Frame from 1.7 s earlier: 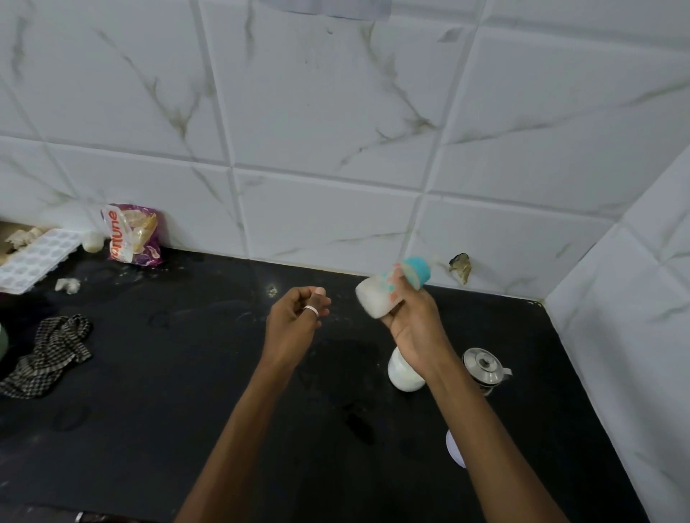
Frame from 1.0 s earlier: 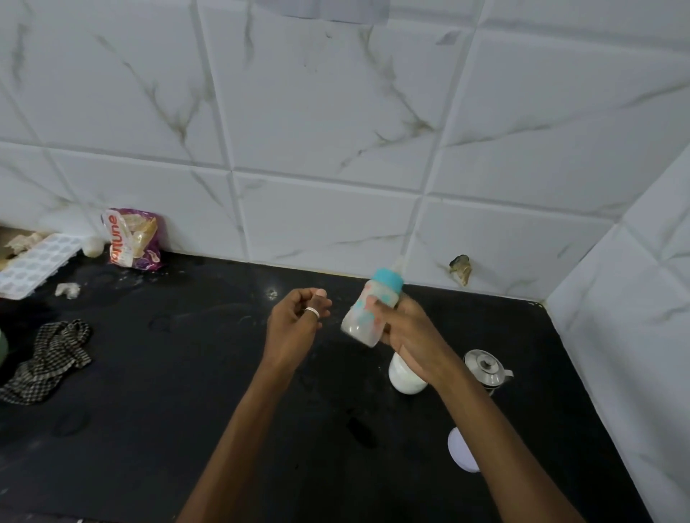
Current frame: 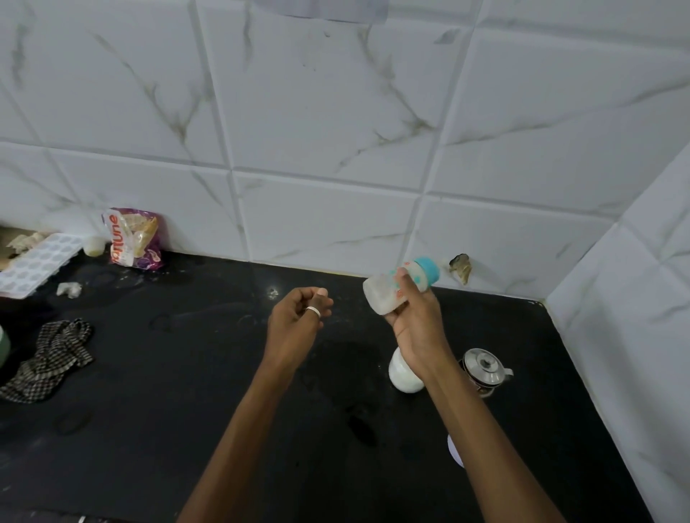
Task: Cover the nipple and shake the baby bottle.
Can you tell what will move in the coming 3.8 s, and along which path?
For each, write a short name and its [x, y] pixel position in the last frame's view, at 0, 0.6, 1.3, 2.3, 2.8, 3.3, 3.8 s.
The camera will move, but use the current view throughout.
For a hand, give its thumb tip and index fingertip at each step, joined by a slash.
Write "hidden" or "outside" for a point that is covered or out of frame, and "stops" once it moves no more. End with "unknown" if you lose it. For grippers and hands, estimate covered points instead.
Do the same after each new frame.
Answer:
baby bottle with blue collar: [399, 286] [382, 302] [385, 293] [378, 306] [386, 295] [394, 291] [379, 299]
right hand: [394, 274]/[392, 268] [382, 289]/[380, 283] [387, 282]/[384, 276] [381, 290]/[376, 283] [385, 283]/[383, 276] [392, 281]/[389, 275] [377, 291]/[375, 281]

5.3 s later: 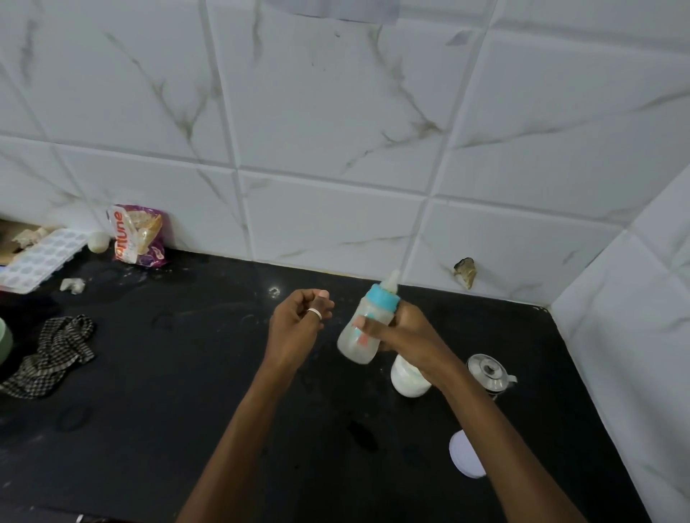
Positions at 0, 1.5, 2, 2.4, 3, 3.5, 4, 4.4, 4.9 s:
baby bottle with blue collar: [368, 325] [388, 301] [393, 302] [373, 326] [370, 324] [376, 322] [381, 314] [379, 318] [372, 320]
right hand: [362, 312]/[368, 302] [385, 289]/[384, 286] [391, 286]/[386, 287] [377, 301]/[376, 299] [371, 301]/[367, 301] [383, 294]/[377, 297] [384, 290]/[378, 292] [385, 293]/[377, 295] [380, 296]/[374, 296]

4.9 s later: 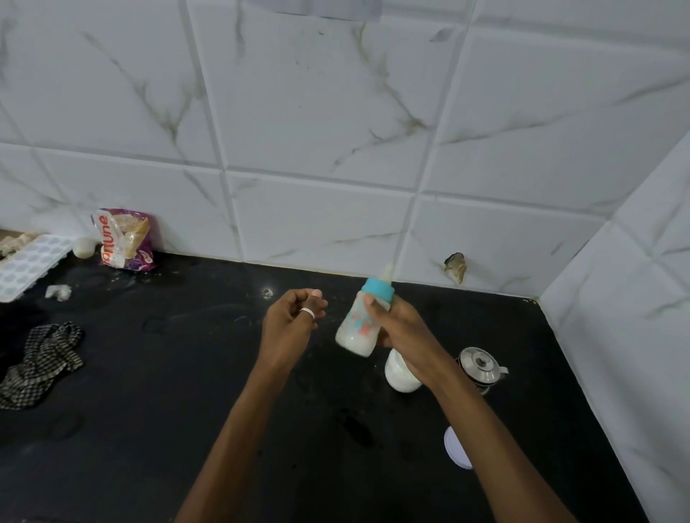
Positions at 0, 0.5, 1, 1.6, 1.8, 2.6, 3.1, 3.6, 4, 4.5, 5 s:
baby bottle with blue collar: [363, 317] [366, 316] [370, 307] [366, 317] [383, 294] [392, 294] [381, 302] [357, 326] [354, 336] [344, 343] [342, 352]
left hand: [314, 295]/[318, 294] [316, 293]/[320, 292] [316, 295]/[320, 296] [317, 296]/[321, 294] [316, 295]/[322, 295] [317, 295]/[323, 294] [317, 294]/[321, 293] [329, 320]/[334, 301] [344, 359]/[345, 318] [332, 363]/[339, 328] [327, 378]/[329, 339]
right hand: [371, 293]/[365, 293] [371, 288]/[365, 289] [377, 281]/[372, 281] [370, 288]/[367, 288] [387, 272]/[382, 273] [398, 277]/[389, 277] [390, 283]/[380, 282] [350, 313]/[359, 301] [338, 339]/[355, 316] [331, 348]/[341, 332] [325, 359]/[348, 335]

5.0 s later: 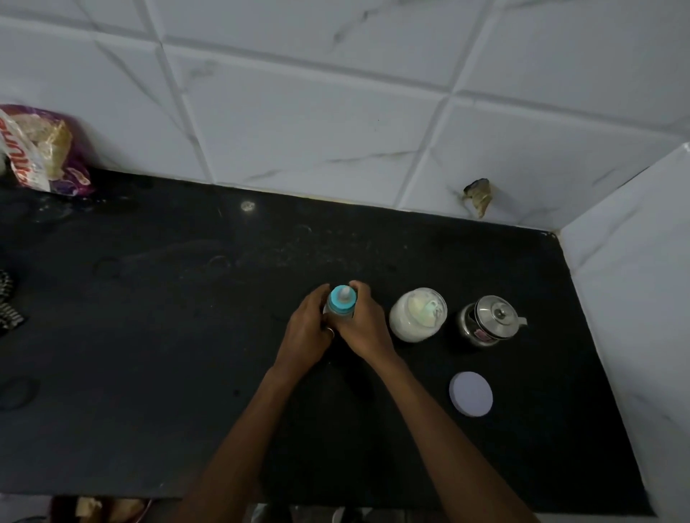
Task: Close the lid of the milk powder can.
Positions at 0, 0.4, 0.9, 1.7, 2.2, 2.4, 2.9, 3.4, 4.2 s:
clear jar of milk powder: [417, 315] [417, 315] [417, 315] [417, 315] [417, 315] [417, 315] [417, 315] [435, 293] [500, 253]
round lavender jar lid: [471, 394] [471, 394] [471, 394] [467, 396] [464, 384] [481, 352] [484, 321] [521, 273] [569, 216]
left hand: [325, 331]/[326, 288] [327, 345]/[314, 299] [382, 406]/[360, 363] [452, 447]/[428, 390] [432, 420]/[403, 368] [432, 382]/[385, 325] [436, 358]/[399, 290] [457, 330]/[427, 272] [535, 296]/[500, 209]
right hand: [323, 315]/[349, 283] [335, 335]/[361, 295] [392, 408]/[402, 369] [468, 417]/[465, 361] [465, 409]/[458, 359] [473, 376]/[478, 323] [471, 342]/[482, 286] [501, 298]/[514, 232] [583, 251]/[518, 199]

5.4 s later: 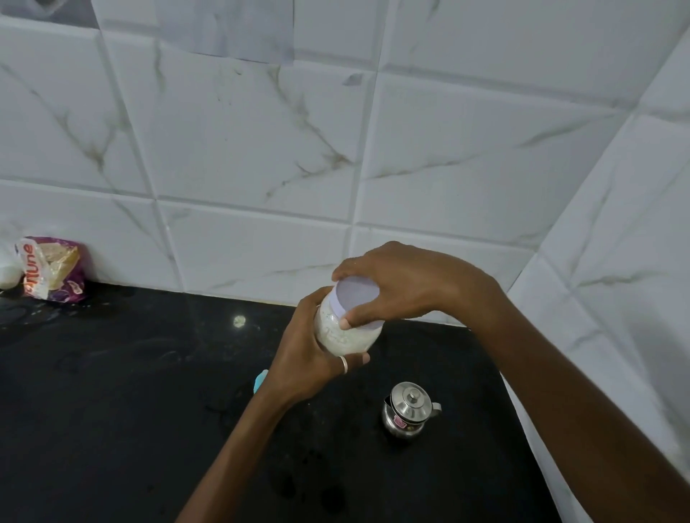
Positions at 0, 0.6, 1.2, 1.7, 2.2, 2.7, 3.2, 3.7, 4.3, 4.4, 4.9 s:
clear jar of milk powder: [347, 327] [343, 327] [341, 327] [343, 332] [344, 332] [340, 331] [342, 338] [344, 338] [346, 391] [347, 401] [338, 405]
round lavender jar lid: [356, 299] [358, 304] [355, 304] [352, 305] [356, 308] [354, 307] [353, 315] [356, 315] [351, 369] [351, 380] [339, 391]
left hand: [365, 355]/[354, 299] [365, 357]/[349, 293] [363, 358]/[346, 292] [364, 367]/[339, 294] [366, 364]/[345, 292] [361, 364]/[352, 305] [362, 361]/[353, 309] [370, 361]/[350, 317] [358, 414]/[330, 361] [358, 427]/[332, 372] [345, 429]/[325, 384]
right hand: [340, 320]/[331, 279] [368, 324]/[322, 281] [367, 336]/[317, 273] [326, 308]/[346, 272] [348, 331]/[327, 283] [349, 339]/[323, 273] [346, 339]/[324, 286] [347, 334]/[329, 281] [332, 407]/[364, 366] [330, 415]/[358, 378] [322, 416]/[349, 385]

